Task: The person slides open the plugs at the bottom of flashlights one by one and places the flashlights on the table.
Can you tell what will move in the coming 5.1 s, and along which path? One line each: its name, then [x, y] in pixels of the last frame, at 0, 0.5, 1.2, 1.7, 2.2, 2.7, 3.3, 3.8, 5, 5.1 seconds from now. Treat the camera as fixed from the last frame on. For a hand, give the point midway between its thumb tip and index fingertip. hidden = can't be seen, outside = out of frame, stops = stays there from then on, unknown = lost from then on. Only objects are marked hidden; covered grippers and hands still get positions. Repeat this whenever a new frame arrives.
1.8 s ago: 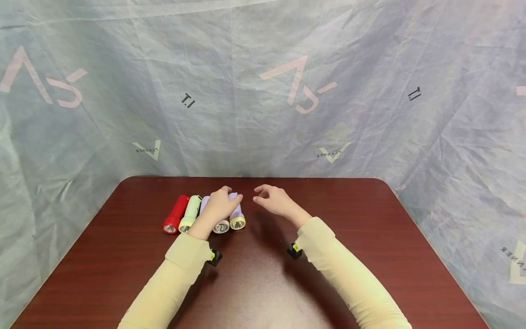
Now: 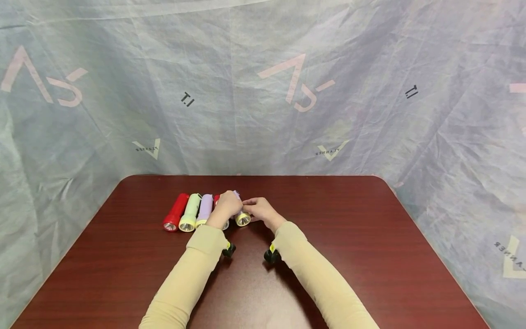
lavender flashlight with yellow rim: [239, 207] [244, 206] [249, 203] [255, 201] [258, 200] [258, 203] [260, 206] [263, 210] [268, 216] [268, 217]
left hand: [238, 205] [240, 203] [248, 197] [251, 196] [253, 194] [254, 193] [258, 196] [262, 199] [267, 203] [267, 202]
right hand: [242, 206] [246, 205] [253, 202] [259, 201] [263, 201] [264, 204] [266, 208] [269, 205] stops

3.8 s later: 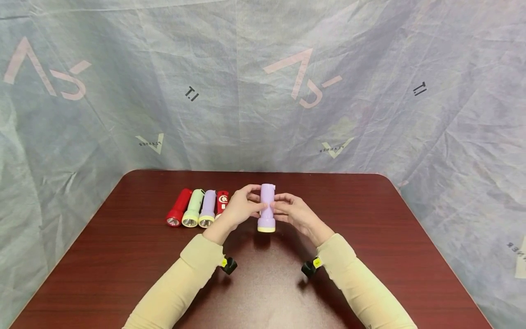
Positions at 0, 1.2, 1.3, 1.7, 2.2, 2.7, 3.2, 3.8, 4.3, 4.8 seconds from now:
left hand: [265, 196] [271, 200] [271, 200] [273, 199] [274, 201] [274, 202] [274, 202] [273, 198] stops

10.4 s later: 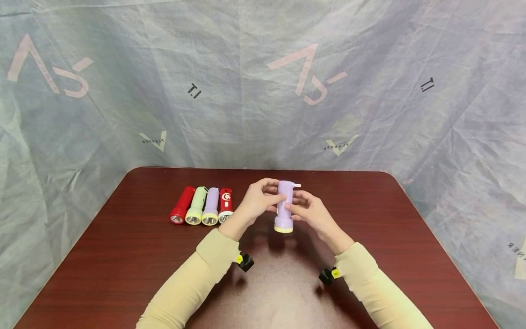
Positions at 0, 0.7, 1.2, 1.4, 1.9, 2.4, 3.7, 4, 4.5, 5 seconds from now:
lavender flashlight with yellow rim: [284, 207] [290, 205] [291, 204] [292, 204] [294, 201] [300, 197] [318, 198] [321, 201] [323, 207] [323, 209]
left hand: [285, 190] [286, 193] [289, 202] [290, 204] [293, 203] [299, 197] [317, 201] [321, 205] [323, 210] [322, 212]
right hand: [287, 201] [292, 199] [294, 198] [295, 198] [298, 197] [305, 196] [325, 198] [327, 202] [330, 207] [329, 210]

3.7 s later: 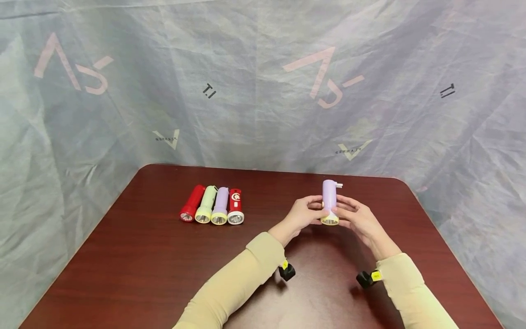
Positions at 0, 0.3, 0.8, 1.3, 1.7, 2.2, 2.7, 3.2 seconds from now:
lavender flashlight with yellow rim: [330, 202] [332, 206] [333, 211] [333, 214] [333, 215] stops
left hand: [328, 205] [331, 209] [333, 214] [332, 216] [334, 218] [332, 218] [323, 211] [296, 194]
right hand: [336, 203] [338, 207] [340, 212] [339, 214] [340, 216] [343, 214] [340, 207] [317, 194]

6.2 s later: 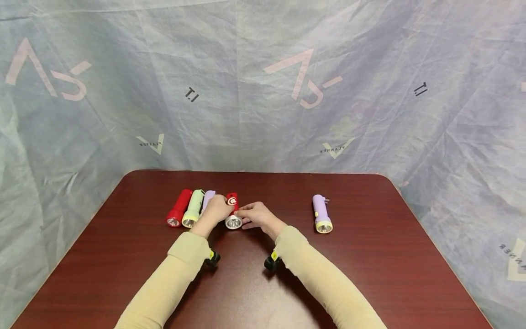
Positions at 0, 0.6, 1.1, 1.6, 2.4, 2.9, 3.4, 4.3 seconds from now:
red flashlight with white emblem: [233, 209] [237, 204] [242, 200] [245, 199] [252, 199] [256, 200] [258, 203] [263, 209]
left hand: [230, 207] [234, 198] [240, 194] [243, 194] [249, 193] [253, 192] [256, 194] [262, 199]
right hand: [236, 213] [241, 208] [244, 203] [247, 202] [255, 201] [258, 202] [262, 203] [266, 200]

